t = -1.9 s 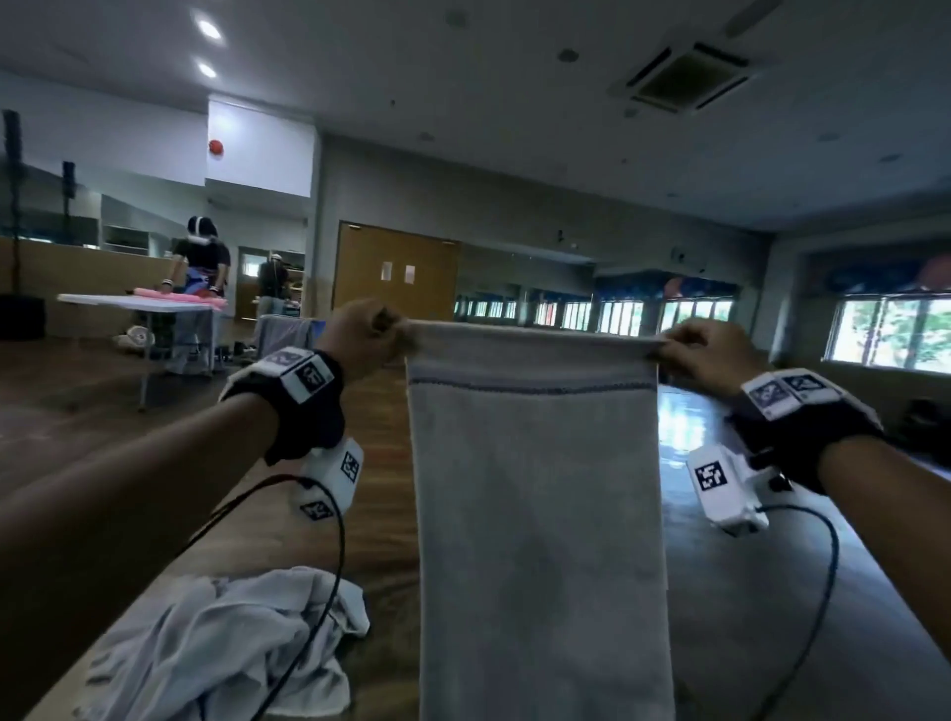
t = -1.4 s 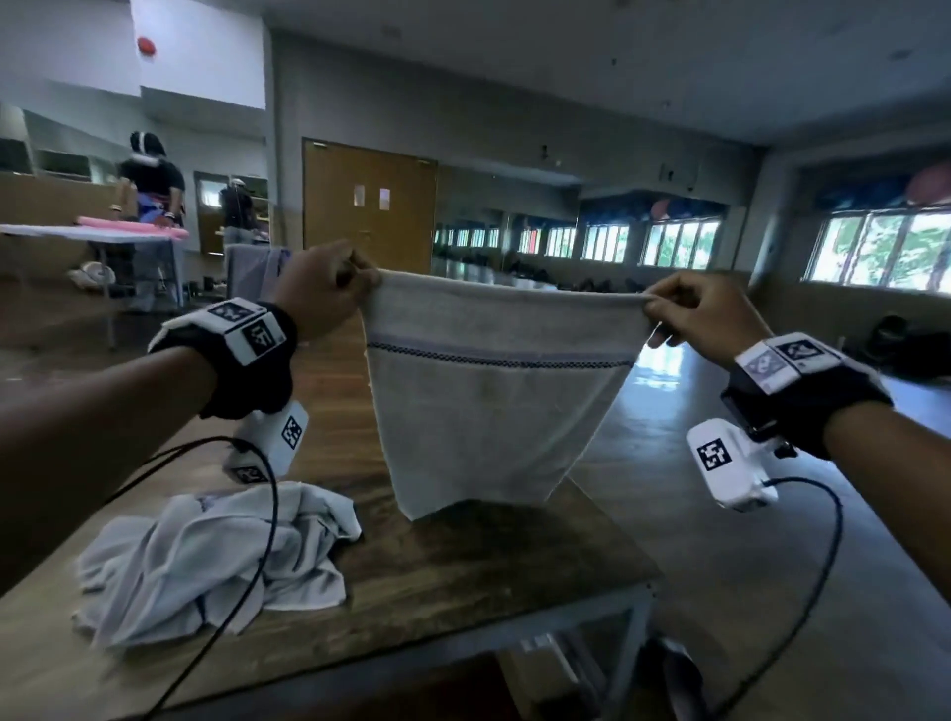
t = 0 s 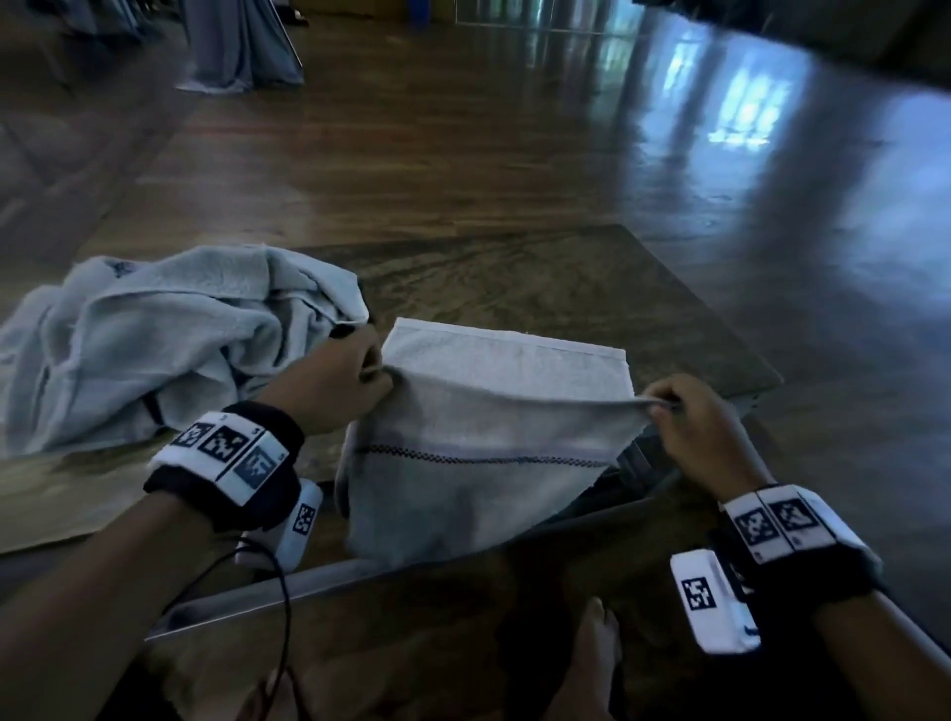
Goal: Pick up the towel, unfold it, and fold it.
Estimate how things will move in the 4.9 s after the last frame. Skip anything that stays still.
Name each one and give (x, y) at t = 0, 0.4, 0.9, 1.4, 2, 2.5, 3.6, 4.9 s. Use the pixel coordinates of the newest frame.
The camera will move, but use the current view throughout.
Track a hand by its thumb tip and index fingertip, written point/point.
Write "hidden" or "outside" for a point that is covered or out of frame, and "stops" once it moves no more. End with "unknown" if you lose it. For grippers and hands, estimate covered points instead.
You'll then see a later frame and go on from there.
white towel with checkered stripe: (483, 446) (493, 418) (487, 425) (490, 422) (504, 418) (586, 526) (572, 506) (514, 392)
left hand: (386, 375)/(369, 375) (404, 310)/(402, 310) (411, 332)/(408, 339) (434, 328)/(434, 326) (452, 314)/(450, 312) (423, 438)/(414, 432) (300, 283)/(302, 287) (384, 367)/(383, 363)
right hand: (648, 406)/(640, 405) (637, 335)/(630, 336) (613, 352)/(614, 362) (647, 363)/(640, 361) (674, 366)/(676, 365) (816, 467)/(804, 461) (893, 351)/(897, 344) (651, 417)/(647, 409)

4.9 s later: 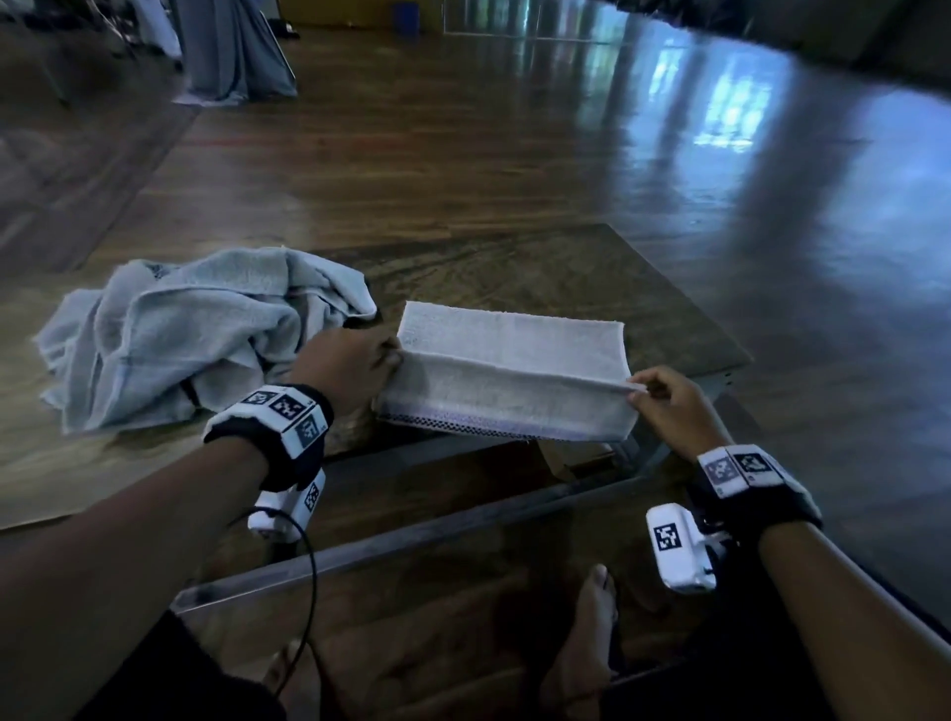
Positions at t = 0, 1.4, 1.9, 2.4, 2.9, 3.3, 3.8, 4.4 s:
white towel with checkered stripe: (510, 372) (496, 385) (525, 247) (504, 344) (504, 344) (505, 344) (506, 349) (507, 356)
left hand: (394, 351)/(392, 349) (396, 343)/(387, 340) (383, 247)/(389, 227) (390, 372)/(397, 366) (381, 364)/(382, 363) (399, 373)/(405, 365) (401, 378)/(405, 372) (401, 391)/(400, 386)
right hand: (631, 391)/(627, 384) (603, 347)/(596, 346) (668, 278)/(663, 260) (615, 381)/(606, 374) (627, 379)/(616, 381) (609, 385)/(595, 371) (622, 385)/(610, 378) (620, 399)/(616, 390)

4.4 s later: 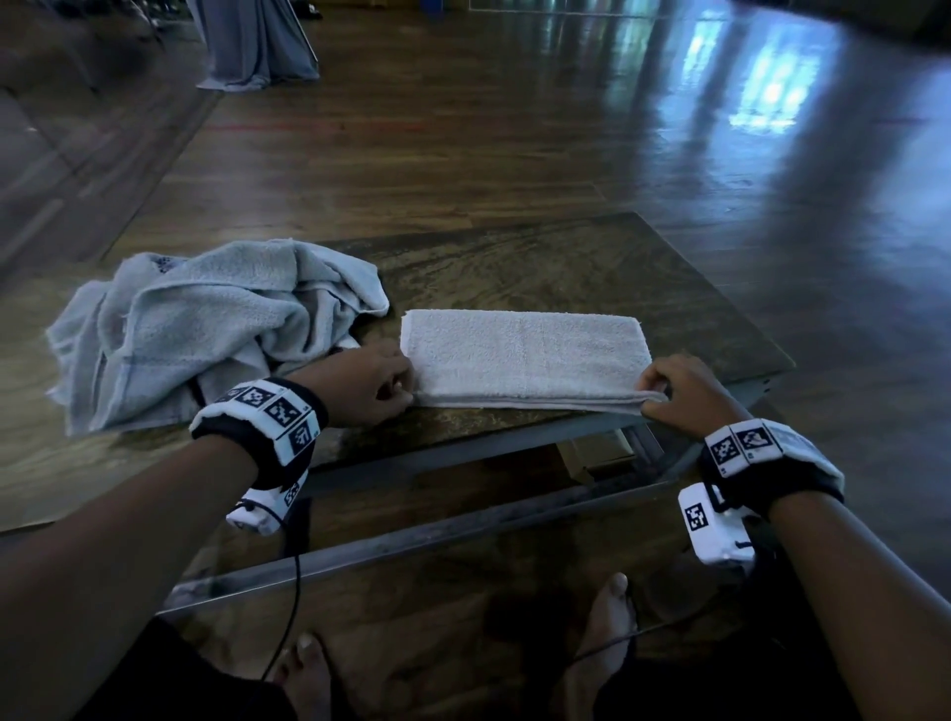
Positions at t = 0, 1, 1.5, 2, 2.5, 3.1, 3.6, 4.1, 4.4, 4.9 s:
white towel with checkered stripe: (526, 358) (525, 362) (495, 364) (532, 364) (402, 324) (433, 353) (434, 356) (446, 357) (453, 384) (476, 417)
left hand: (413, 394)/(412, 388) (460, 370)/(437, 329) (391, 385)/(373, 394) (405, 385)/(376, 390) (312, 289)/(286, 277) (438, 408)/(440, 382) (448, 433)/(452, 412) (393, 372)/(411, 342) (423, 399)/(414, 407) (433, 395)/(439, 392)
right hand: (647, 406)/(643, 396) (544, 396)/(576, 343) (524, 320)/(550, 307) (400, 313)/(410, 309) (406, 204)/(400, 200) (503, 323)/(495, 319) (502, 346)/(508, 345) (426, 479)/(416, 424) (506, 403)/(501, 380) (519, 386)/(512, 371)

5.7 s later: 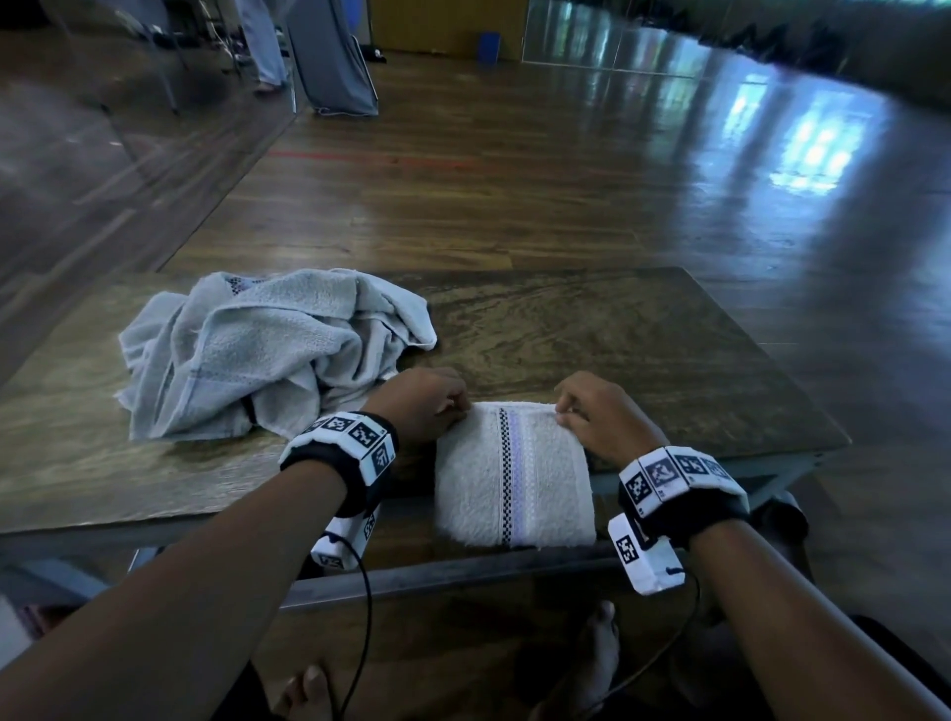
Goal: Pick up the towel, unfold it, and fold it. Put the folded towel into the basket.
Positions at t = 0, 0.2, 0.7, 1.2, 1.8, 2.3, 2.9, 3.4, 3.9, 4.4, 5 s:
white towel with checkered stripe: (513, 474) (515, 475) (514, 467) (510, 467) (512, 460) (508, 461) (513, 449) (518, 478) (453, 384) outside outside
left hand: (461, 411)/(462, 408) (459, 408)/(460, 408) (455, 389)/(459, 397) (445, 386)/(451, 388) (497, 416)/(496, 385) (447, 391)/(419, 410) (477, 404)/(439, 407) (473, 465)/(455, 470) (224, 372)/(209, 379) outside outside
right hand: (559, 418)/(562, 415) (561, 411)/(565, 414) (564, 404)/(568, 407) (557, 405)/(547, 406) (529, 426)/(536, 395) (555, 436)/(584, 464) (557, 437)/(585, 460) (571, 498)/(574, 474) (598, 383)/(576, 323) outside outside

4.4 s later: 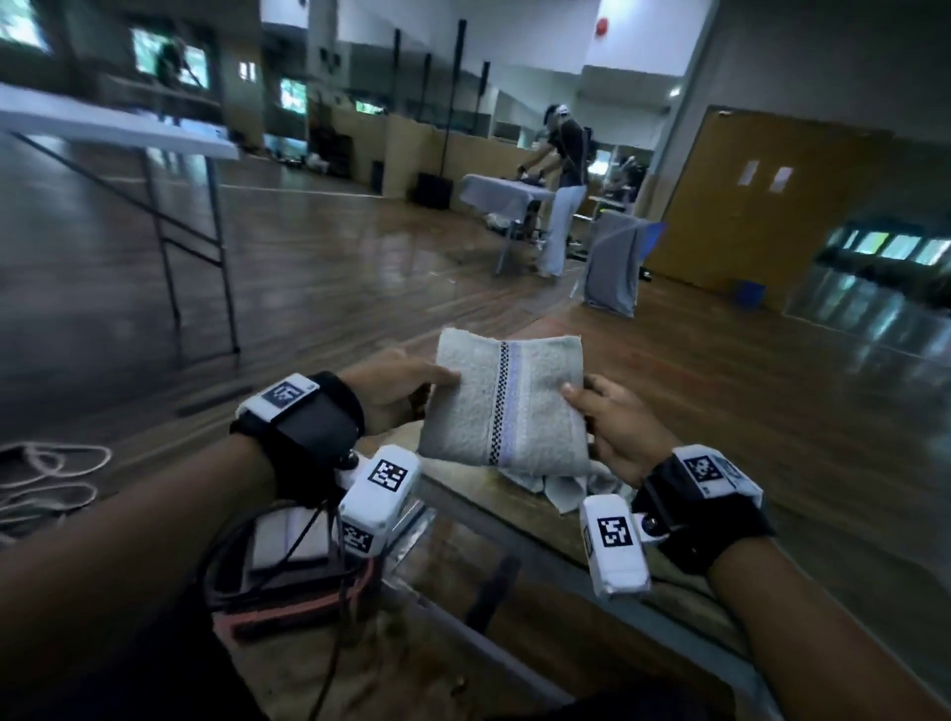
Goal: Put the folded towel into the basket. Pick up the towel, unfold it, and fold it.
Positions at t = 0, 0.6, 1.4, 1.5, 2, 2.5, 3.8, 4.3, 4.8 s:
white towel with checkered stripe: (507, 403) (291, 545) (297, 526) (297, 526) (295, 531) (302, 539) stops
white towel with checkered stripe: (565, 485) (565, 485) (565, 485) (565, 485) (565, 485) (565, 485) (565, 485) (564, 387) (575, 291)
left hand: (463, 384)/(453, 372) (252, 538)/(253, 541) (263, 525)/(255, 526) (261, 527)/(253, 523) (280, 521)/(272, 502) (279, 511)/(270, 519) (531, 437)/(517, 435) (509, 459)/(513, 448) (556, 358)/(552, 355)
right hand: (564, 388)/(557, 381) (323, 528)/(318, 531) (323, 512)/(320, 515) (324, 511)/(324, 511) (304, 522)/(313, 505) (290, 511)/(299, 519) (601, 440)/(599, 440) (543, 448)/(543, 445) (574, 392)/(581, 390)

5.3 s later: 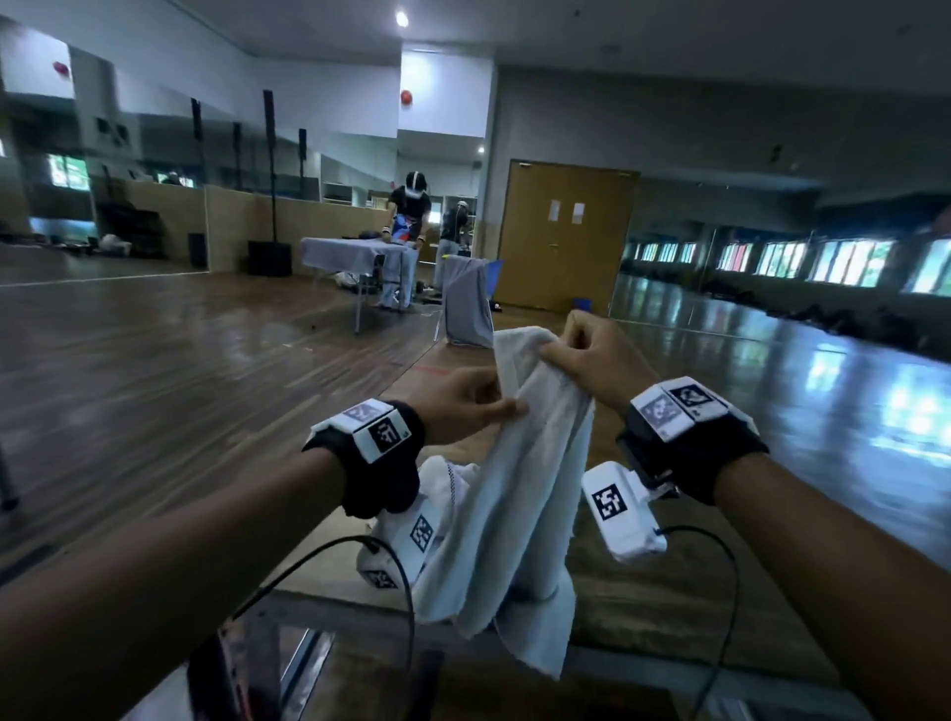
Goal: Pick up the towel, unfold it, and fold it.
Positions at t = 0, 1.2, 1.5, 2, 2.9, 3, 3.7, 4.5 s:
white towel with checkered stripe: (517, 498) (609, 543) (630, 466) (580, 422) (529, 568) (530, 568) (531, 553) (526, 562)
left hand: (523, 402)/(524, 390) (467, 381)/(443, 385) (473, 239)/(475, 261) (503, 222)/(499, 228) (426, 593)/(436, 596) (426, 593)/(436, 594) (437, 548)/(441, 547) (413, 602)/(422, 601)
right hand: (537, 349)/(566, 352) (783, 303)/(768, 308) (830, 251)/(826, 261) (757, 246)/(757, 248) (637, 675)/(626, 647) (634, 673)/(624, 642) (644, 599)/(629, 584) (630, 663)/(618, 642)

